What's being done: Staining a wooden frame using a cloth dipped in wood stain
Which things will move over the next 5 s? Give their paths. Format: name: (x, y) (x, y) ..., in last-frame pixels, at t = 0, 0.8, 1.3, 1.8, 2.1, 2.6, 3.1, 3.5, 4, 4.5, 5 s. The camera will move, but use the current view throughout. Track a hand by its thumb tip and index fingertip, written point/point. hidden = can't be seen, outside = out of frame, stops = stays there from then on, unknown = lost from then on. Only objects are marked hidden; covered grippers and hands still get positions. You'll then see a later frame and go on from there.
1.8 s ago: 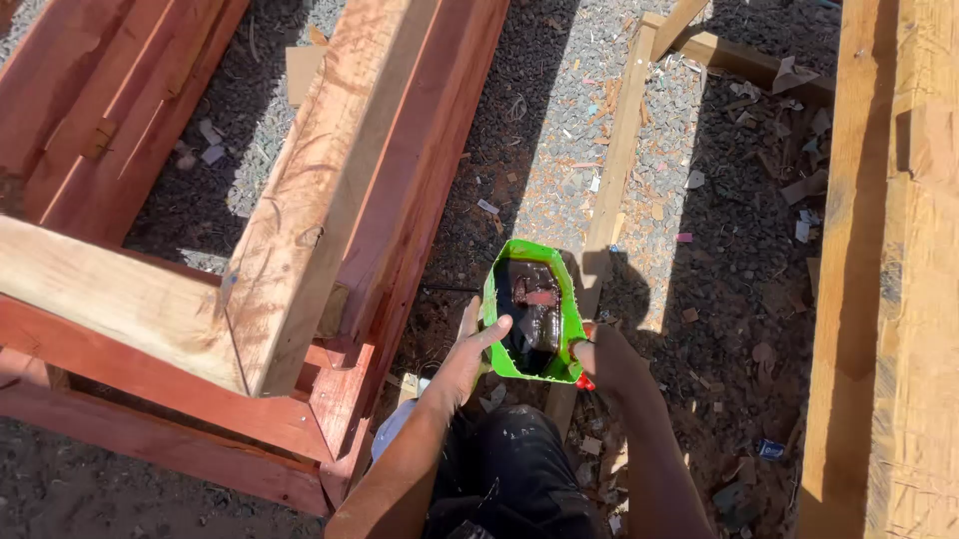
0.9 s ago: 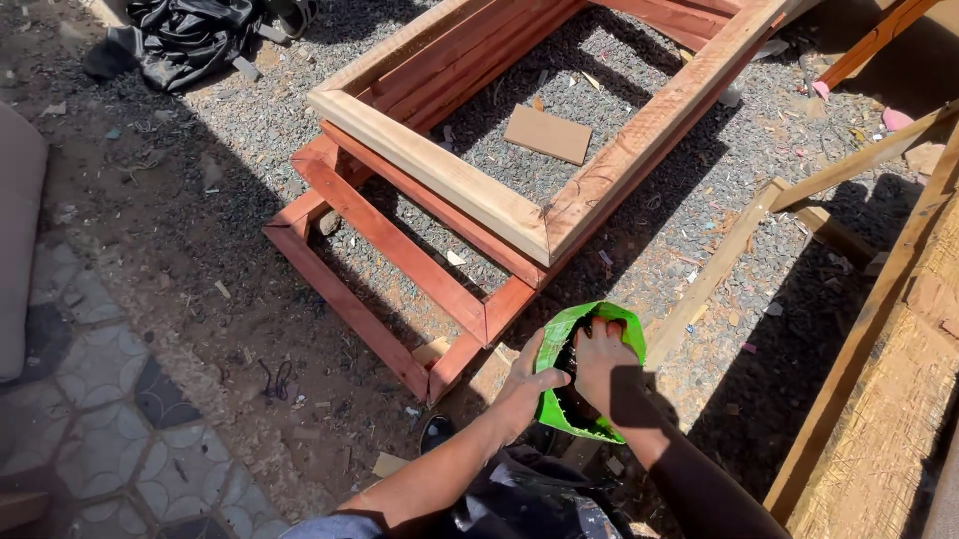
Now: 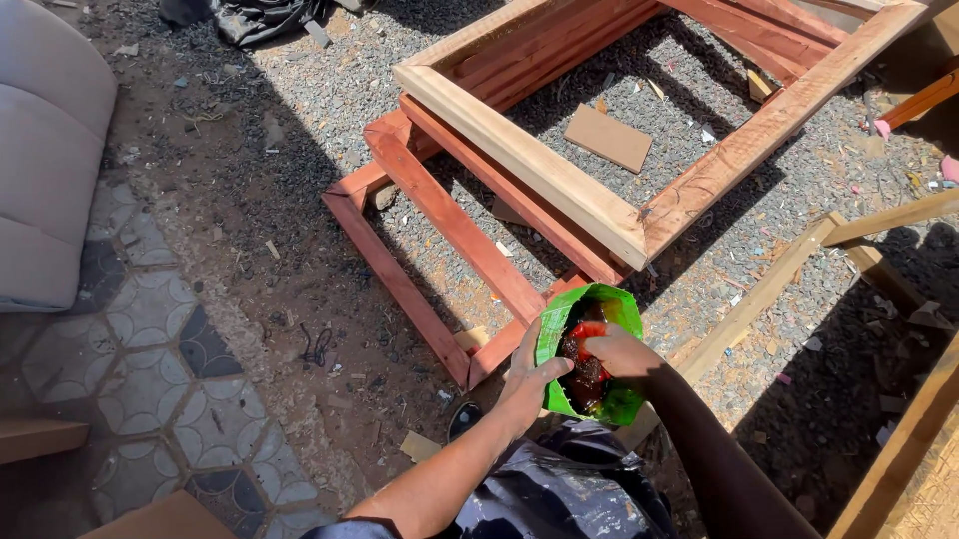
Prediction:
green plastic stain container: (590, 355) (655, 324) (706, 338) (714, 354) (664, 354) (612, 338) (620, 342) (635, 343) (677, 350) (684, 350) (670, 340)
small stain-soaked cloth: (581, 350) (595, 302) (622, 308) (619, 323) (617, 332) (572, 304) (580, 325) (589, 328) (619, 337) (618, 328) (605, 319)
left hand: (573, 353)/(540, 315) (646, 337)/(592, 306) (701, 353)/(638, 316) (707, 363)/(644, 323) (651, 371)/(599, 333) (598, 359)/(555, 319) (601, 363)/(568, 323) (618, 361)/(584, 319) (658, 363)/(621, 319) (664, 366)/(628, 319) (648, 352)/(615, 309)
right hand: (580, 350)/(571, 333) (616, 308)/(612, 292) (657, 316)/(674, 332) (672, 347)/(678, 342) (638, 340)/(628, 345) (585, 314)/(599, 324) (596, 325)/(613, 338) (620, 353)/(615, 340) (645, 355)/(645, 352) (647, 330)/(663, 340) (650, 347)/(646, 337)

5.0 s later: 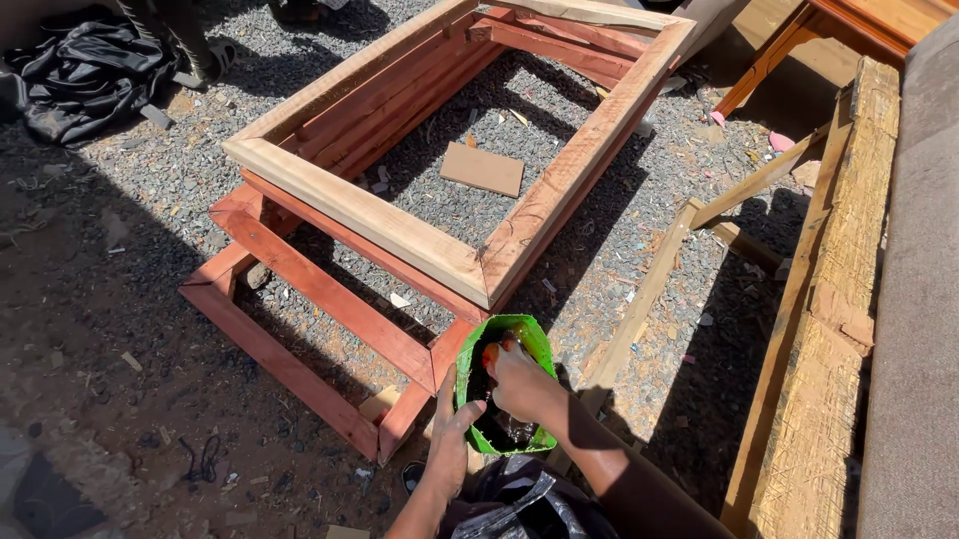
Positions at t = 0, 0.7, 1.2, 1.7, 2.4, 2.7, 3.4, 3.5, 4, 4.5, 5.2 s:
green plastic stain container: (506, 383) (513, 266) (460, 213) (505, 193) (503, 191) (502, 193) (505, 195) (508, 196) (516, 199) (491, 218) (491, 190)
small stain-soaked cloth: (491, 356) (524, 244) (578, 273) (515, 282) (501, 308) (551, 227) (535, 248) (510, 285) (550, 259) (538, 247) (538, 213)
left hand: (481, 404)/(455, 362) (487, 276)/(458, 254) (436, 231)/(424, 211) (475, 197)/(482, 195) (477, 190)/(481, 187) (480, 193)/(482, 191) (483, 196)/(483, 192) (484, 196)/(486, 194) (491, 203)/(494, 202) (470, 227)/(465, 215) (481, 203)/(472, 201)
right hand: (503, 389)/(501, 379) (529, 252)/(515, 225) (579, 268)/(581, 263) (508, 276)/(512, 274) (492, 299)/(498, 293) (550, 226)/(556, 218) (534, 250)/(537, 235) (502, 285)/(507, 282) (555, 255)/(557, 251) (543, 245)/(534, 254) (539, 221)/(534, 218)

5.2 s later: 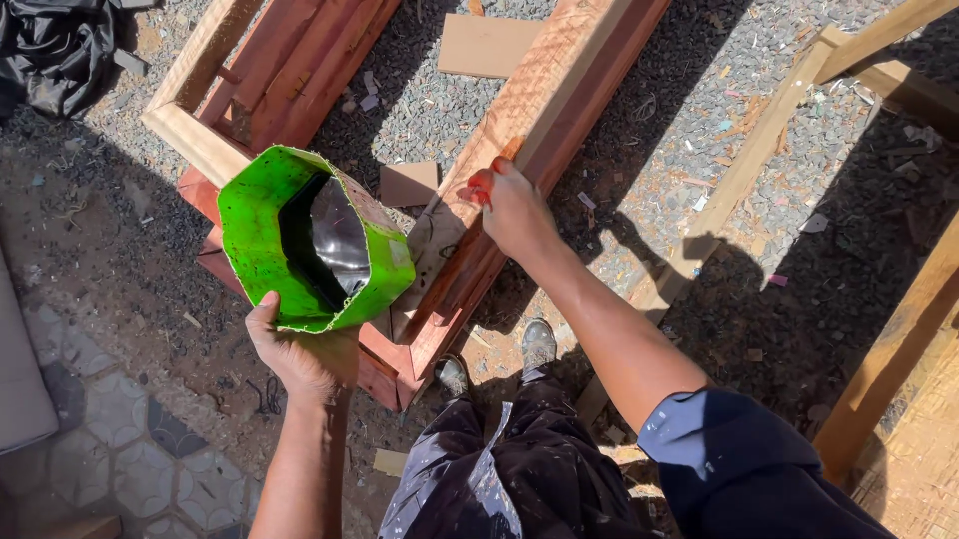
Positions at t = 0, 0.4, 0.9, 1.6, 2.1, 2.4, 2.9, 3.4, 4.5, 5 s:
green plastic stain container: (315, 240) (281, 278) (239, 334) (226, 350) (209, 347) (249, 324) (263, 315) (284, 304) (280, 311) (303, 314)
small stain-soaked cloth: (478, 189) (495, 160) (457, 179) (424, 271) (407, 291) (473, 240) (439, 321) (413, 372) (494, 233) (476, 294)
left hand: (276, 285)/(292, 259) (236, 330)/(253, 303) (215, 389)/(232, 367) (194, 397)/(211, 376) (170, 395)/(199, 369) (206, 370)/(228, 348) (201, 351)/(230, 325) (218, 333)/(241, 306) (215, 343)/(235, 309) (245, 344)/(264, 309)
right hand: (480, 201)/(471, 197) (495, 168)/(501, 170) (465, 190)/(464, 193) (442, 277)/(436, 271) (426, 321)/(413, 310) (484, 239)/(473, 226) (434, 312)/(441, 313) (407, 363)/(412, 357) (494, 230)/(499, 225) (471, 287)/(484, 281)

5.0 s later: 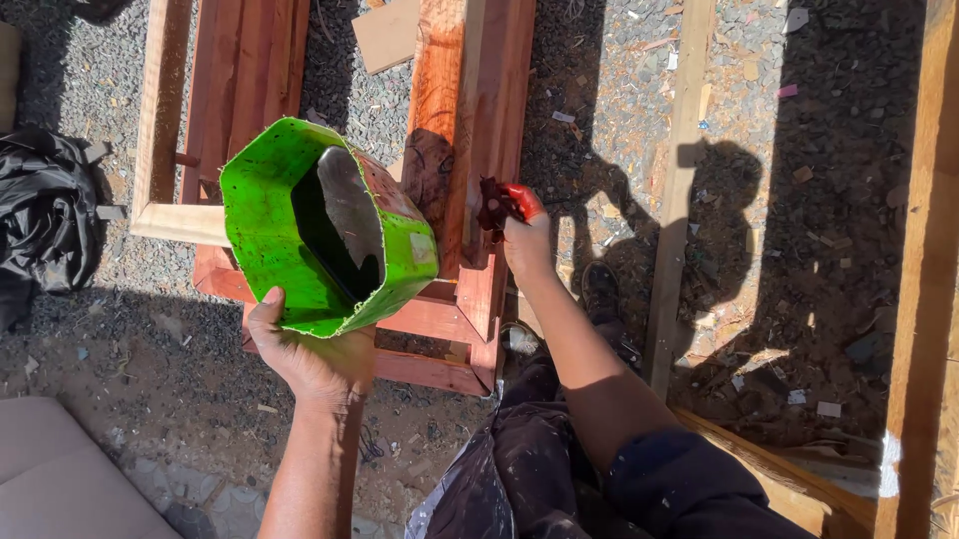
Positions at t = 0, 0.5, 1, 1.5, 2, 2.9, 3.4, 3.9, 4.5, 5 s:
green plastic stain container: (327, 228) (270, 249) (259, 334) (283, 356) (294, 342) (302, 303) (322, 271) (315, 255) (298, 241) (305, 277)
small stain-soaked cloth: (496, 205) (460, 266) (435, 220) (477, 204) (456, 252) (477, 181) (478, 251) (488, 152) (483, 189) (480, 239)
left hand: (283, 270)/(289, 245) (223, 302)/(244, 275) (235, 394)/(249, 362) (270, 416)/(255, 386) (273, 404)/(257, 373) (257, 356)/(274, 331) (278, 321)/(288, 296) (265, 306)/(271, 278) (252, 286)/(254, 261) (259, 326)/(272, 302)
right hand: (488, 200)/(497, 189) (450, 266)/(459, 264) (453, 235)/(442, 230) (470, 200)/(474, 198) (450, 263)/(451, 251) (466, 189)/(468, 165) (472, 253)/(470, 235) (476, 149)/(472, 136) (487, 194)/(479, 168) (473, 242)/(473, 228)

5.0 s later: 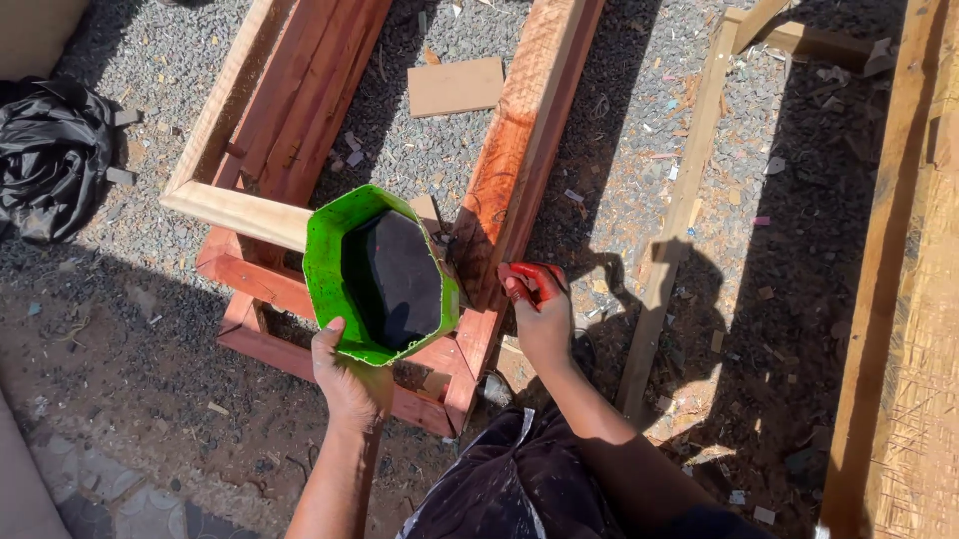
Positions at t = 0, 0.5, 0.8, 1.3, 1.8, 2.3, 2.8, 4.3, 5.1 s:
green plastic stain container: (381, 275) (383, 311) (391, 289) (436, 233) (441, 242) (449, 273) (464, 312) (526, 194) (552, 91)
small stain-soaked cloth: (514, 280) (503, 195) (478, 233) (528, 106) (515, 99) (444, 251) (461, 270) (514, 176) (524, 109)
left hand: (336, 308)/(345, 291) (344, 359)/(341, 316) (354, 331)/(336, 305) (434, 283)/(402, 272) (445, 295)/(408, 302) (444, 312)/(406, 311) (446, 352)/(413, 332) (511, 225)/(461, 229) (545, 116)/(493, 136)
right hand: (507, 281)/(510, 269) (508, 205)/(494, 205) (477, 251)/(455, 234) (525, 114)/(524, 109) (510, 107)/(513, 100) (448, 256)/(424, 252) (505, 295)/(474, 277) (463, 162)/(462, 173) (516, 111)/(545, 102)

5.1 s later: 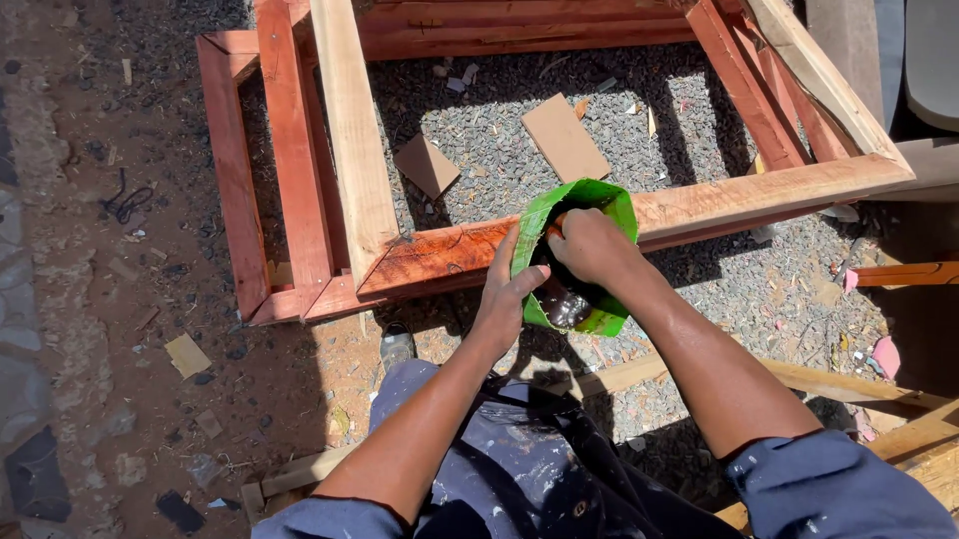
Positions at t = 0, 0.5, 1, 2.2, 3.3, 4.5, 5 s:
green plastic stain container: (574, 258) (544, 254) (505, 243) (412, 173) (361, 161) (415, 167) (398, 183)
small stain-soaked cloth: (556, 235) (535, 234) (509, 229) (584, 222) (540, 224) (533, 217) (497, 230)
left hand: (547, 267)/(516, 224) (518, 255)/(490, 215) (479, 245)/(453, 208) (363, 197)/(341, 161) (317, 193)/(309, 163) (377, 194)/(380, 169) (364, 219)/(355, 189)
right hand: (551, 229)/(570, 251) (535, 231)/(556, 257) (510, 253)/(514, 234) (573, 225)/(579, 213) (540, 237)/(540, 230) (539, 235)/(535, 228) (506, 249)/(499, 238)

